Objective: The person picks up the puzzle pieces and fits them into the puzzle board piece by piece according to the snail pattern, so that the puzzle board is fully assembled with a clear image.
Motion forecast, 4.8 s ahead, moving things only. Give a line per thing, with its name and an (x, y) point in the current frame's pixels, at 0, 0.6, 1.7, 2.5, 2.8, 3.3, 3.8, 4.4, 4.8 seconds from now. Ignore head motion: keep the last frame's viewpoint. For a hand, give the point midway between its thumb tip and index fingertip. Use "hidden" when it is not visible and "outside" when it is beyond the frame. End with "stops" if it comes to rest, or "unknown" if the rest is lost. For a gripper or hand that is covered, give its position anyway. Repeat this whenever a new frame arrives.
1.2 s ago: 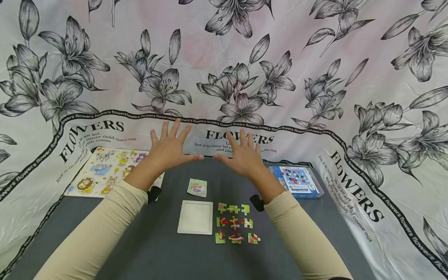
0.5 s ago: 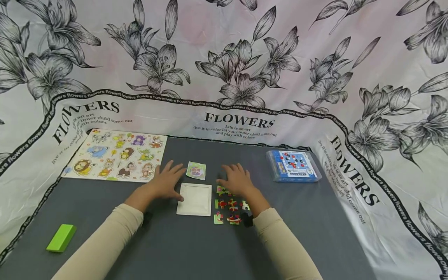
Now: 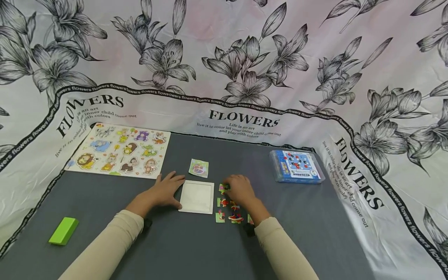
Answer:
green corner puzzle piece with pink flower: (223, 188) (222, 188) (189, 187) stops
green edge puzzle piece with two tabs: (235, 191) (235, 191) (235, 191) (234, 190) (234, 190) (228, 188) (202, 187) stops
right hand: (226, 188) (226, 187) (195, 189) (226, 186) (236, 190) (231, 188) (203, 188) (201, 187) (204, 186)

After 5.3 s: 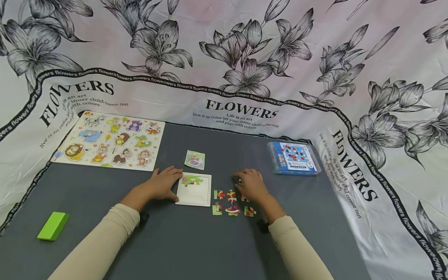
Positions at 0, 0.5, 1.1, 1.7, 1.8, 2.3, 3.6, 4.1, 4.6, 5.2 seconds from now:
green corner puzzle piece: (243, 184) (244, 183) (221, 182) (205, 182) stops
green edge puzzle piece with red patch: (219, 194) (219, 194) (219, 194) hidden hidden hidden (220, 194) (213, 191) (188, 188) (186, 187)
right hand: (237, 180) (247, 183) (226, 181) (209, 182) (208, 181) (205, 183) (222, 194) (216, 191) (191, 189) (189, 187)

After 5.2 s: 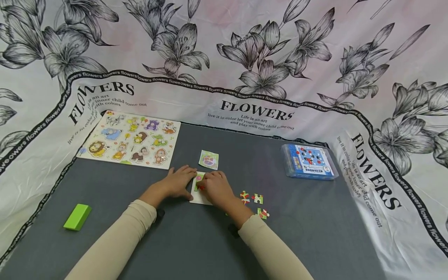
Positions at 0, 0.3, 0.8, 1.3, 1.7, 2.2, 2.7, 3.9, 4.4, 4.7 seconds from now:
red and yellow center puzzle piece: (245, 197) (245, 197) (245, 197) (245, 197) (245, 197) (246, 197) (245, 196) (210, 189) stops
right hand: (203, 186) (203, 186) (202, 186) (203, 185) (229, 185) (250, 197) (250, 196) (213, 188) (213, 188) (220, 185)

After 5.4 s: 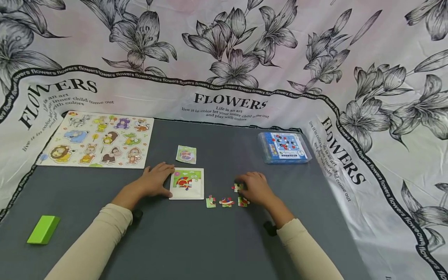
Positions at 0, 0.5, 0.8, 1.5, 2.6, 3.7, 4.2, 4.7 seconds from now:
green and white edge puzzle piece: (238, 187) (237, 187) (227, 184) (196, 184) stops
light green corner puzzle piece with red tip: (211, 202) (211, 202) (211, 202) (211, 202) (209, 203) (195, 195) (176, 192) (175, 192)
right hand: (241, 185) (242, 187) (232, 184) (201, 184) (211, 196) (201, 195) (182, 192) (181, 193)

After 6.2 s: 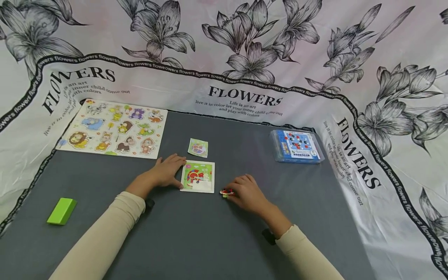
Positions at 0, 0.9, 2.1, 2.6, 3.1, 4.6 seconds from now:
red, white and green striped puzzle piece: (227, 193) (196, 184) stops
green corner puzzle piece with red and orange pattern: (252, 199) (252, 199) hidden (253, 197) (240, 194) (207, 186)
right hand: (229, 193) (200, 186) (241, 189) (257, 198) (244, 193) (212, 186)

